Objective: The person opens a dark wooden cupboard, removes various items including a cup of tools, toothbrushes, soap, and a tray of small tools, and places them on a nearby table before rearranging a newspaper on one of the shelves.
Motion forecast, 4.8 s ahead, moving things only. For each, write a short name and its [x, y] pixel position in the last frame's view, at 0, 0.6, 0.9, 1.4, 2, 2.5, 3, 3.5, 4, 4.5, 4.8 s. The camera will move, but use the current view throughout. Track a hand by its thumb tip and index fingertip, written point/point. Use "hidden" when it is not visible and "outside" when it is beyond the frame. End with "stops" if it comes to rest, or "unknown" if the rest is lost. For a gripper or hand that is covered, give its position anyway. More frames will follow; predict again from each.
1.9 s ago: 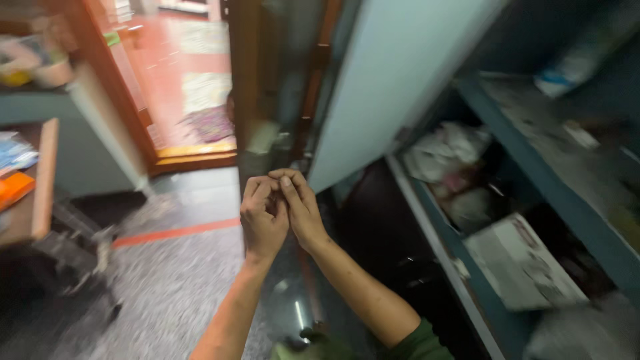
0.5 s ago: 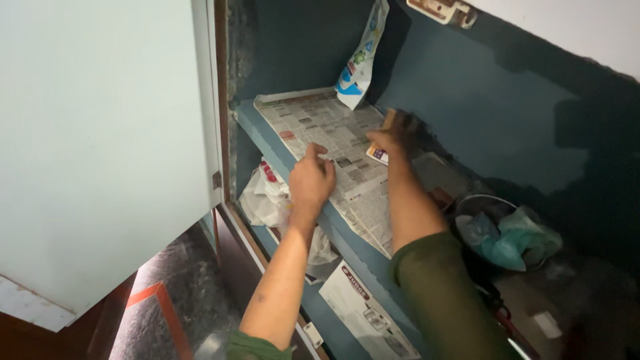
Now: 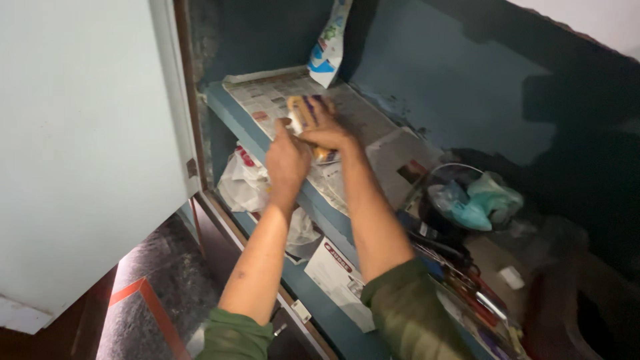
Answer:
purple and yellow box: [312, 125] [311, 133] [312, 134] [276, 144] [63, 279] outside hidden hidden hidden hidden hidden
left hand: [298, 139]/[289, 121] [292, 140]/[283, 122] [301, 130]/[292, 131] [276, 144]/[243, 141] [69, 273]/[43, 274] outside outside outside unknown
right hand: [303, 136]/[311, 96] [308, 106]/[310, 98] [311, 116]/[319, 120] [268, 121]/[281, 131] [36, 251]/[42, 247] outside outside outside outside unknown

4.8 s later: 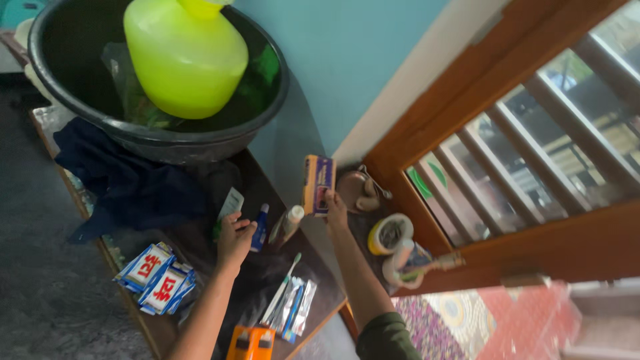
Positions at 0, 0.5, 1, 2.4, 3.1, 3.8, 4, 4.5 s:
purple and yellow box: [319, 185] [259, 175] stops
right hand: [328, 189]/[322, 188] [268, 178]/[262, 182] [284, 173]/[281, 171] unknown

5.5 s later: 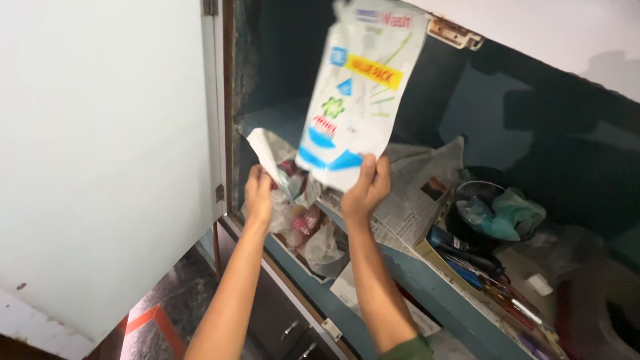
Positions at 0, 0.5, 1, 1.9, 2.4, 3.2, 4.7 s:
white Ariel detergent pouch: [358, 95] [117, 264] outside outside outside outside outside
newspaper sheet: [295, 170] [307, 235] stops
left hand: [268, 171]/[269, 163] outside/[46, 333] outside unknown
right hand: [370, 158]/[361, 161] [187, 314]/[176, 305] outside unknown

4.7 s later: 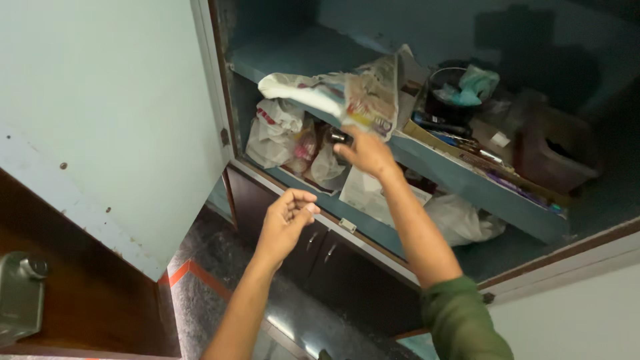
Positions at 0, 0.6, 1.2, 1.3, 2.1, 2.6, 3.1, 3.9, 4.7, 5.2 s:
newspaper sheet: [345, 96] [340, 64] [336, 61] [331, 60] [302, 46] stops
black cup with plastic bags: [457, 92] [457, 92] [457, 92] [457, 92] [457, 92] [418, 29] [332, 45] [126, 178] outside outside
left hand: [313, 208]/[316, 202] [344, 127]/[336, 118] [346, 74]/[334, 70] [342, 67]/[331, 56] [350, 58]/[348, 43] [386, 66]/[379, 52] [322, 53]/[308, 53] [123, 218]/[98, 220] outside outside
right hand: [336, 154]/[344, 131] [358, 57]/[372, 24] [357, 53]/[356, 46] [360, 52]/[358, 43] [416, 63]/[423, 49] [413, 46]/[417, 40] [348, 71]/[348, 59] [154, 168]/[136, 159] outside outside

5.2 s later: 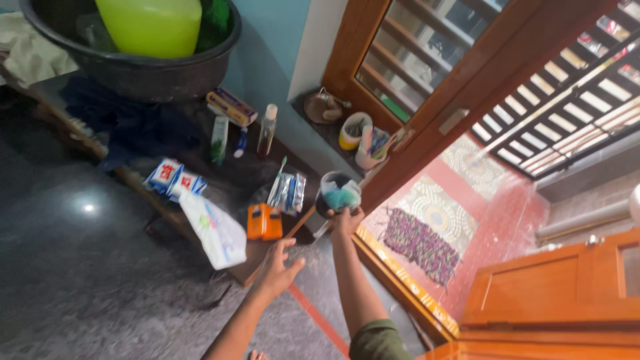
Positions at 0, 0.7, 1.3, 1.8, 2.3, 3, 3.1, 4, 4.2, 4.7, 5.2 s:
black cup with plastic bags: [339, 195] [315, 169] stops
left hand: [303, 261]/[292, 240] [308, 252]/[303, 233] outside outside unknown
right hand: [344, 207]/[355, 203] [333, 207]/[323, 206] outside outside unknown

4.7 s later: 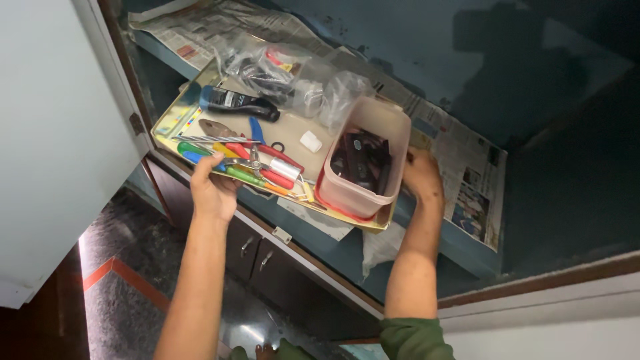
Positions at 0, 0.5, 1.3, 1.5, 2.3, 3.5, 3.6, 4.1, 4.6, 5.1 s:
cardboard tray of tools: [285, 135] [91, 236] hidden hidden hidden hidden hidden hidden hidden hidden
left hand: [218, 156]/[226, 143] [52, 288]/[40, 251] outside outside unknown
right hand: [394, 151]/[397, 154] [303, 152]/[299, 137] outside outside unknown

